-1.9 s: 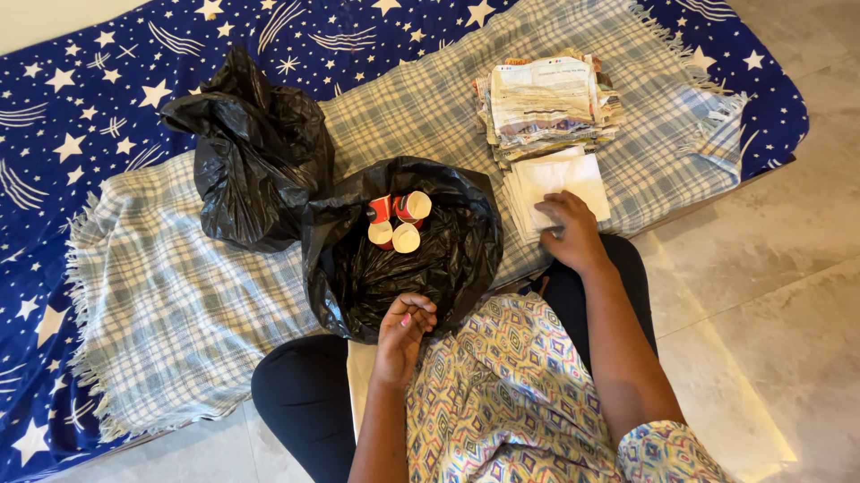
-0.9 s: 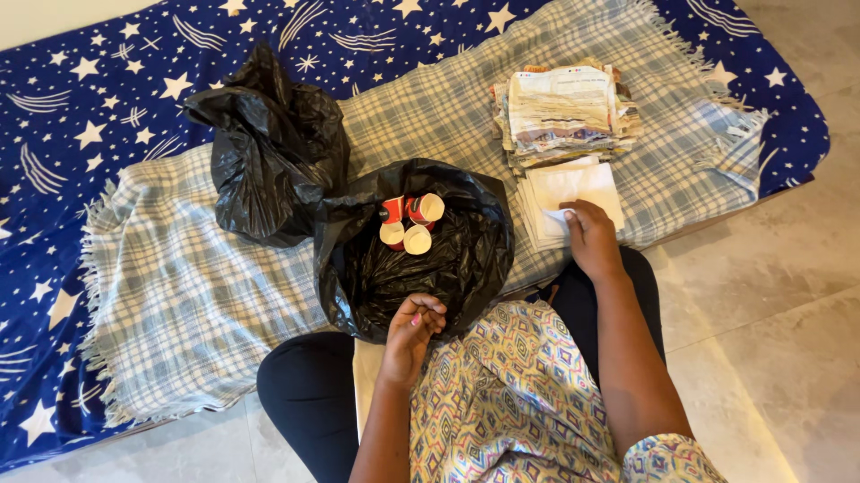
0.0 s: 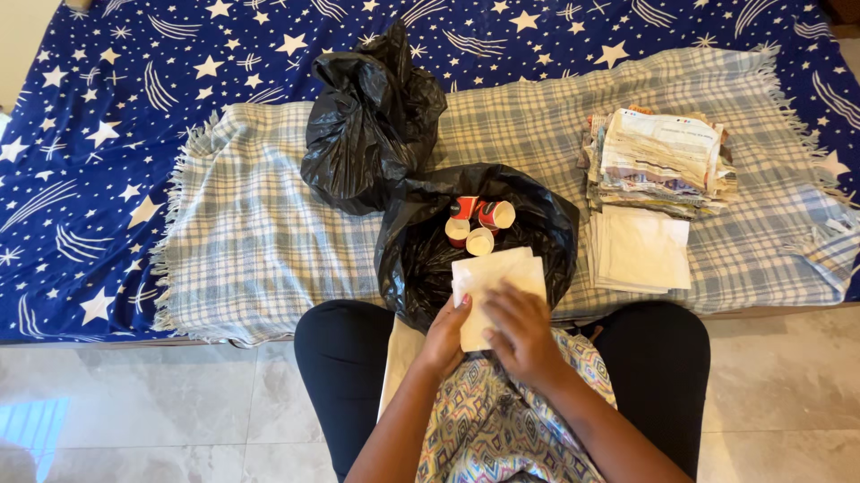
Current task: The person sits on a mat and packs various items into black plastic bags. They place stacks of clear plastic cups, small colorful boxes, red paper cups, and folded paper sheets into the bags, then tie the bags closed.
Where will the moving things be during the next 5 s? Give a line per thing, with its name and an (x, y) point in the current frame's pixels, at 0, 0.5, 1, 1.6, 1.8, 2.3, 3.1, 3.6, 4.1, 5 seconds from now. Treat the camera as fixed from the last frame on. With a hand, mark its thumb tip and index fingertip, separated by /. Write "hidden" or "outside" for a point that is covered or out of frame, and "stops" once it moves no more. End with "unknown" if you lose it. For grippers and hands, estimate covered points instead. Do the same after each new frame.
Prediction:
white folded paper napkin: (500, 294) (500, 301) (504, 278) (508, 274) (509, 276) (498, 260) (519, 258) stops
left hand: (466, 297)/(481, 283) (465, 294)/(488, 292) (482, 302)/(480, 278) (485, 309)/(465, 275) (492, 313)/(479, 276) (506, 338)/(523, 309) (482, 320)/(496, 298) (470, 308)/(485, 291) stops
right hand: (486, 330)/(483, 299) (530, 288)/(538, 261) (538, 275)/(536, 244) (536, 273)/(521, 267) (534, 269)/(521, 264) (513, 270)/(516, 244) (542, 273)/(548, 247) (625, 266)/(624, 254) (622, 267)/(620, 258) (604, 270)/(607, 259)

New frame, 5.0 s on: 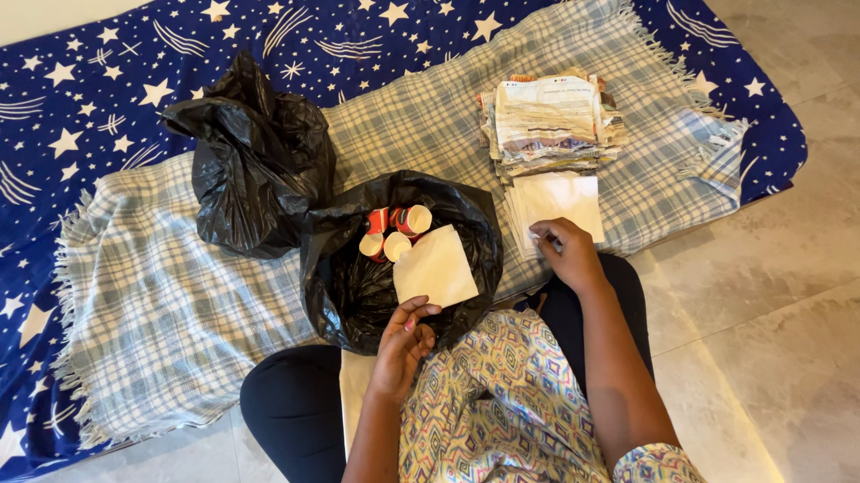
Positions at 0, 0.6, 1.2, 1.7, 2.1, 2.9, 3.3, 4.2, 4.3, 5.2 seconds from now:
white folded paper napkin: (560, 209) (560, 213) (506, 241) (429, 296) (426, 290) (419, 276) stops
left hand: (413, 321)/(425, 299) (414, 322)/(426, 299) (420, 320)/(430, 294) (421, 317)/(402, 285) (421, 312)/(396, 272) (412, 302)/(378, 275) (410, 307)/(378, 280) (405, 306)/(382, 285) (402, 306)/(383, 286) (387, 306)/(374, 288)
right hand: (536, 242)/(535, 230) (530, 246)/(529, 232) (489, 263)/(490, 250) (424, 354)/(424, 338) (456, 298)/(467, 260) (428, 301)/(418, 267) (418, 307)/(402, 261) (515, 251)/(513, 224) (530, 249)/(533, 220) (528, 263)/(530, 226)

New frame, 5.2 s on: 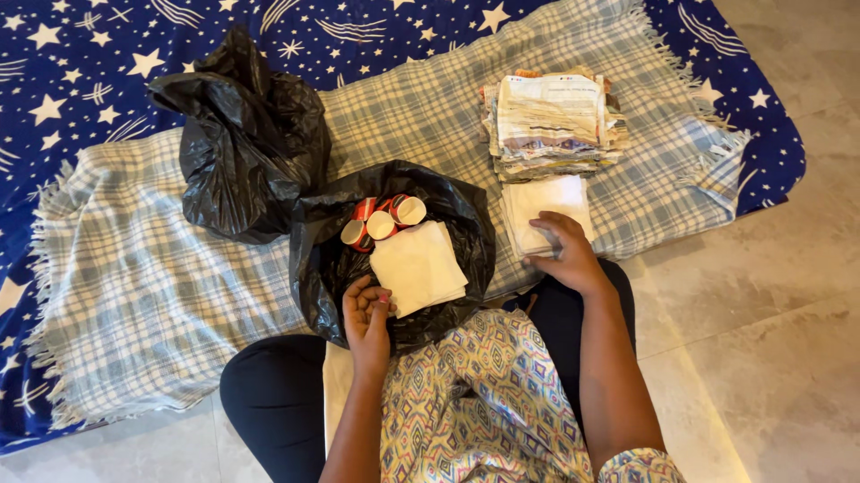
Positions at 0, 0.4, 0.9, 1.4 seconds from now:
white folded paper napkin: (550, 209) (550, 209) (541, 214) (424, 263)
left hand: (382, 298)/(370, 278) (380, 299)/(370, 279) (392, 301)/(382, 279) (406, 295)/(376, 268)
right hand: (528, 261)/(532, 224) (535, 255)/(533, 233) (547, 228)/(544, 215) (427, 305)/(418, 294)

